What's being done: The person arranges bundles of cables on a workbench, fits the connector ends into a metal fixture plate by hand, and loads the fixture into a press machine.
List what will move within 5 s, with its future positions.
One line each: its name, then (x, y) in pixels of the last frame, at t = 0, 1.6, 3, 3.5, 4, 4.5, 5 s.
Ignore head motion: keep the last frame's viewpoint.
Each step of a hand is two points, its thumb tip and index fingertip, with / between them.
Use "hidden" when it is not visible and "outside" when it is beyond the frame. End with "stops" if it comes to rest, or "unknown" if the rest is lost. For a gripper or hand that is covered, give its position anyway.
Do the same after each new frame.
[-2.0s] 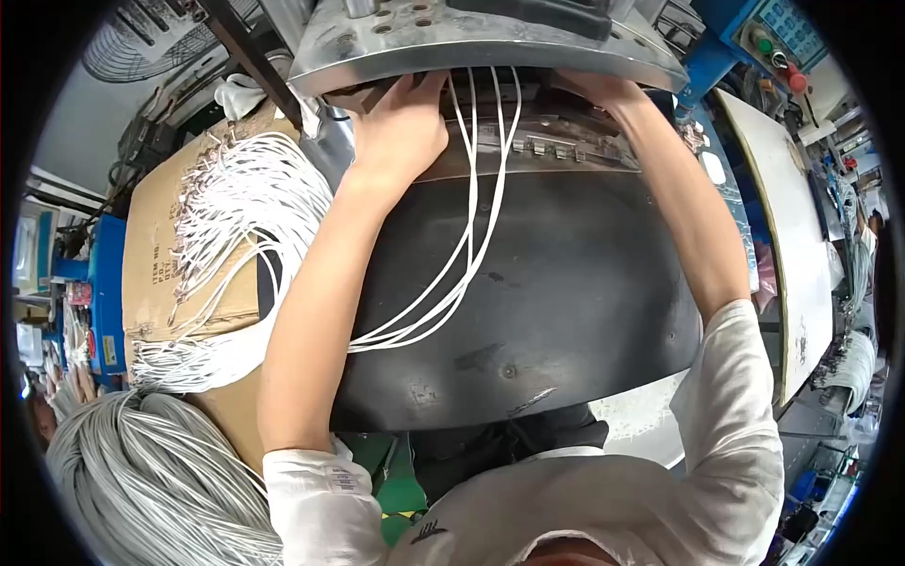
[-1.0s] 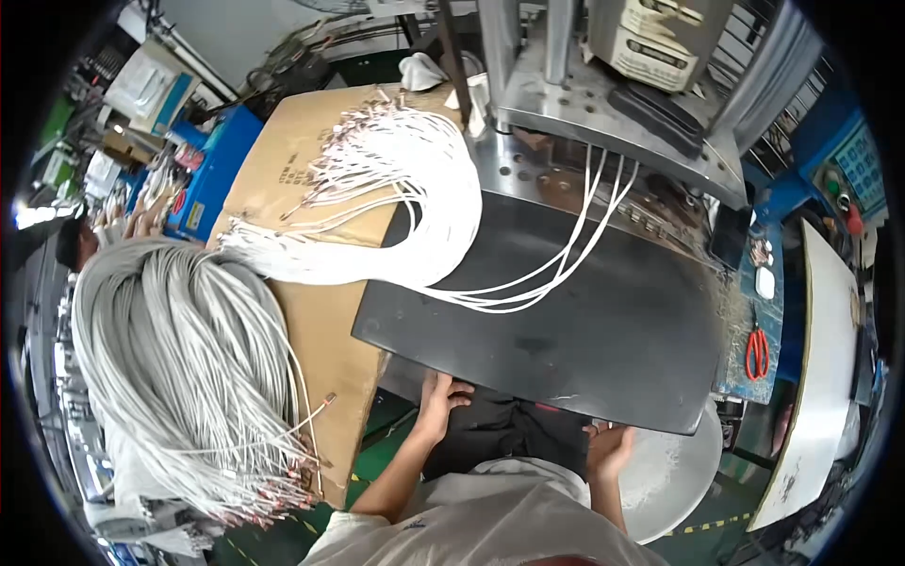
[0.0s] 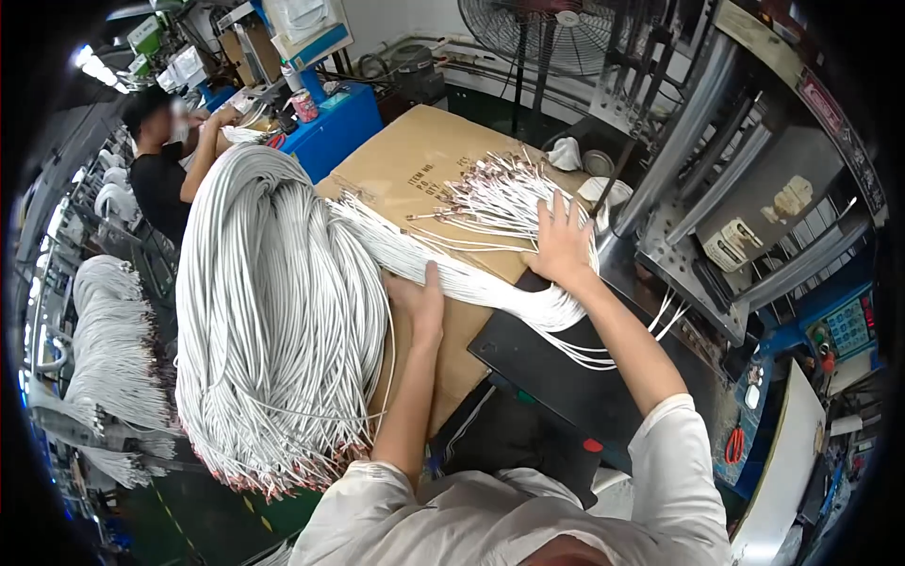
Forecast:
curved bundle of white cables: (552, 301) (576, 252) stops
long bundle of white USB cables: hidden (137, 194) hidden (819, 237) (802, 519) (589, 228) (537, 357)
left hand: (428, 265)/(396, 263) (99, 181)/(105, 182) unknown
right hand: (530, 248)/(543, 202) (583, 356)/(580, 353) unknown

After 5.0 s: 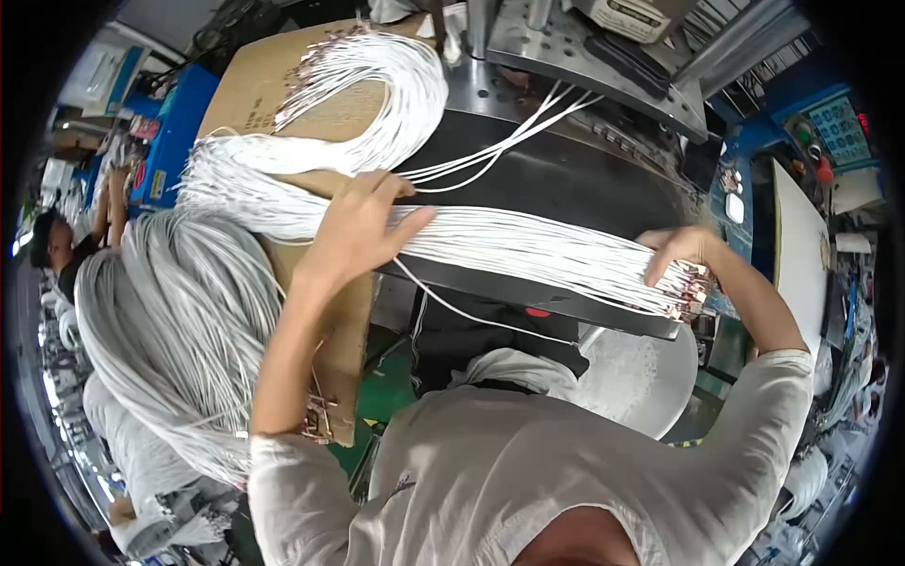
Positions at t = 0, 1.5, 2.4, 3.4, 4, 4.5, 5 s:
long bundle of white USB cables: (438, 235) (548, 226) stops
set of four white cables: hidden hidden (577, 199) (591, 198) (549, 288) (535, 294) (534, 302)
metal fixture plate: (622, 143) (622, 143) (622, 143) (622, 143) (622, 143) (609, 158) (619, 146)
left hand: (421, 229)/(402, 218) (548, 249)/(546, 186) (543, 194)/(543, 186) (616, 219)/(608, 220) (641, 216)/(637, 222) (609, 208)/(609, 199) (614, 212)/(613, 210)
right hand: (647, 285)/(627, 273) (645, 300)/(658, 219) (629, 206)/(627, 186) (690, 221)/(693, 234) (631, 167)/(614, 160) (619, 170)/(624, 169) (631, 166)/(617, 174)

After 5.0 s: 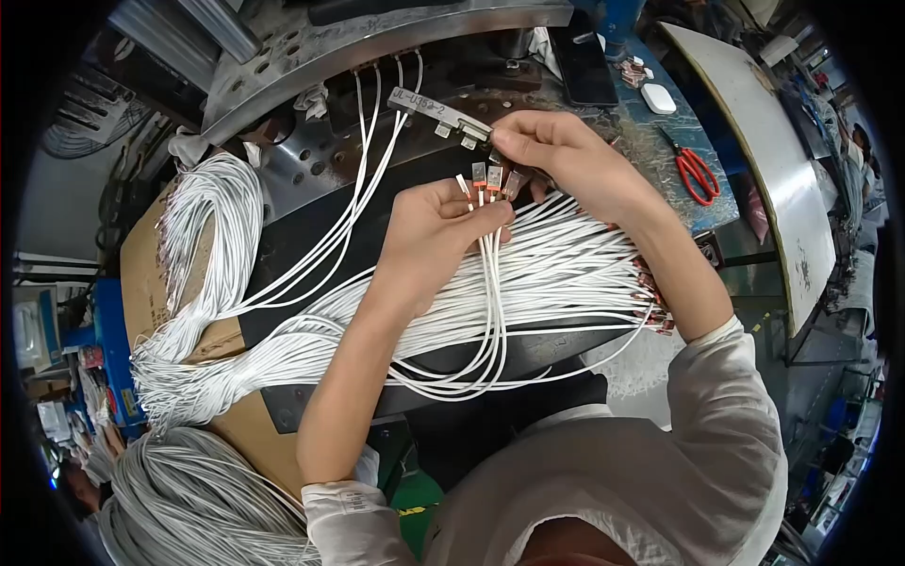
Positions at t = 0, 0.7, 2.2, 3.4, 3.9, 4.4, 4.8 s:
set of four white cables: (328, 243) (328, 243) (308, 265) hidden hidden hidden hidden
set of four white cables: (488, 361) (487, 362) (506, 336) (518, 358) (424, 230) (423, 234) (401, 241)
metal fixture plate: (460, 123) (462, 136) (495, 161) (483, 159) hidden hidden hidden
left hand: (509, 208)/(509, 204) (492, 182)/(498, 192) (429, 114)/(410, 96) (567, 259)/(528, 215) (456, 121)/(433, 124) (439, 120)/(412, 126) (438, 488)/(462, 420)
right hand: (494, 136)/(488, 157) (496, 166)/(485, 161) (452, 37)/(446, 25) (554, 145)/(539, 123) (473, 31)/(470, 13) (441, 37)/(440, 17) (623, 463)/(576, 458)

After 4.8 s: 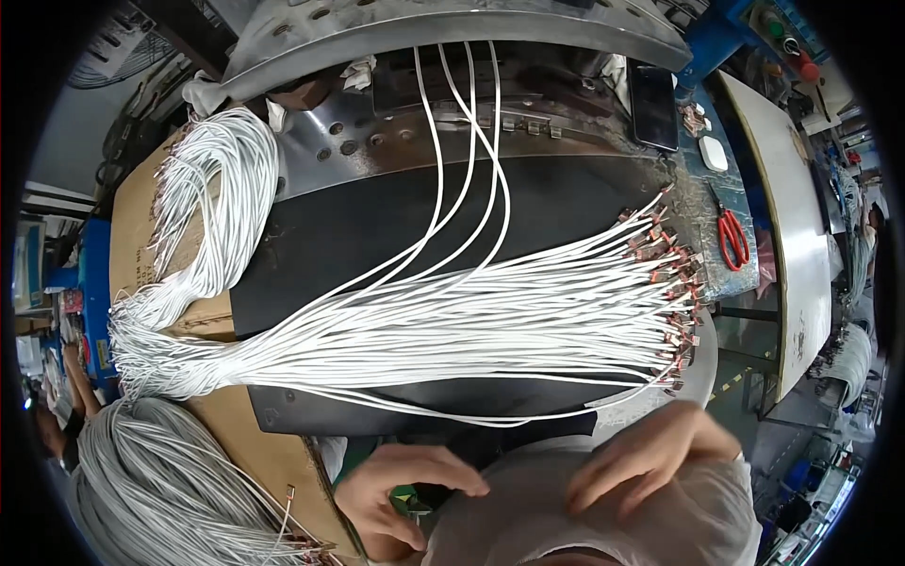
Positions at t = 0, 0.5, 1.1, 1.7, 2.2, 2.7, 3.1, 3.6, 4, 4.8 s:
set of four white cables: hidden hidden hidden hidden (367, 143) (429, 190) (406, 153) (572, 273) (503, 386) (484, 397)
metal fixture plate: (523, 129) (523, 129) (523, 129) (523, 129) (523, 129) (523, 129) (523, 129) (523, 129) (523, 129) (541, 152)
left hand: (440, 520)/(471, 454) (371, 419)/(371, 400) (501, 479)/(508, 446) (407, 264)/(398, 233) (328, 229)/(321, 217) (409, 248)/(397, 233) (377, 222)/(388, 220) (648, 256)/(637, 276) (582, 240)/(587, 247) (545, 242)/(540, 234)
right hand: (612, 506)/(569, 496) (598, 392)/(584, 382) (528, 434)/(522, 412) (692, 353)/(695, 319) (579, 270)/(564, 231) (582, 258)/(580, 229) (559, 218)/(574, 216) (674, 192)/(668, 194) (557, 171)/(526, 164) (562, 156)/(544, 177)

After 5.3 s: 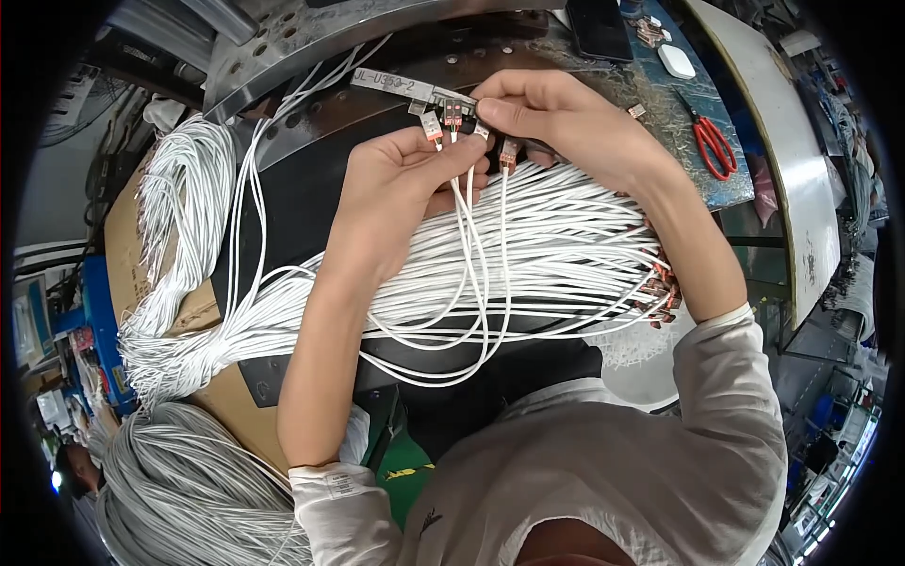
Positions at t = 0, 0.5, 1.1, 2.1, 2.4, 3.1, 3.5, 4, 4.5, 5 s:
set of four white cables: (247, 212) (247, 212) (247, 212) (247, 176) (268, 202) (228, 226) stops
set of four white cables: (460, 337) (465, 341) (474, 334) (495, 309) (495, 309) (487, 318) (392, 206) (398, 192) (306, 197) (306, 197)
metal fixture plate: hidden hidden hidden hidden (438, 61) (409, 55) stops
metal fixture plate: (438, 98) (455, 104) (471, 110) (489, 109) (489, 109) (458, 109) hidden hidden hidden hidden
left hand: (474, 141)/(479, 147) (489, 160)/(486, 174) (470, 139)/(484, 164) (427, 50)/(408, 52) (220, 187)/(215, 178) (558, 209)/(515, 166) (440, 40)/(418, 49) (416, 37)/(389, 50) (430, 233)/(393, 168) (382, 371)/(386, 361)
right hand: (478, 116)/(472, 123) (494, 138)/(482, 113) (504, 132)/(491, 108) outside (523, 45)/(524, 26) (523, 94)/(521, 87) outside outside (541, 188)/(498, 154) (607, 307)/(578, 293)

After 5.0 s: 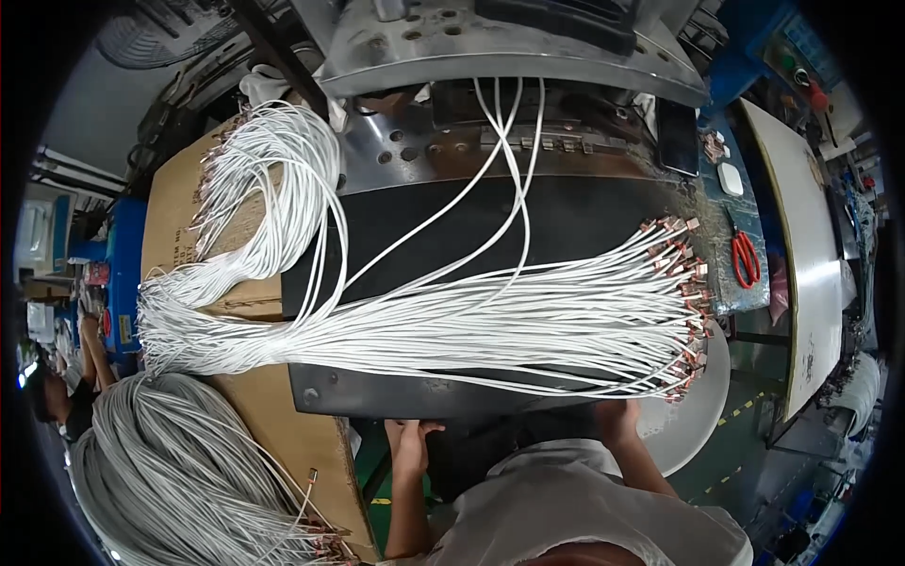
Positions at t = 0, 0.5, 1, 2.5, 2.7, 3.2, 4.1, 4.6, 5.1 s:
curved bundle of white cables: (300, 191) (300, 191) (300, 191) (39, 242) (136, 172) (198, 223) stops
set of four white cables: (331, 226) (331, 226) (331, 226) (353, 182) (363, 181) (391, 255) stops
set of four white cables: hidden hidden hidden hidden hidden hidden (513, 238) (508, 230) (543, 244)
left hand: (415, 399)/(417, 391) (437, 392)/(439, 388) (300, 321)/(294, 290) unknown
right hand: (628, 384)/(604, 367) (634, 366)/(605, 347) (448, 452)/(410, 413) (418, 209)/(399, 186) (419, 209)/(402, 185) (475, 367)/(445, 266) (590, 240)/(602, 239) (605, 259)/(604, 246) (678, 241)/(680, 238)

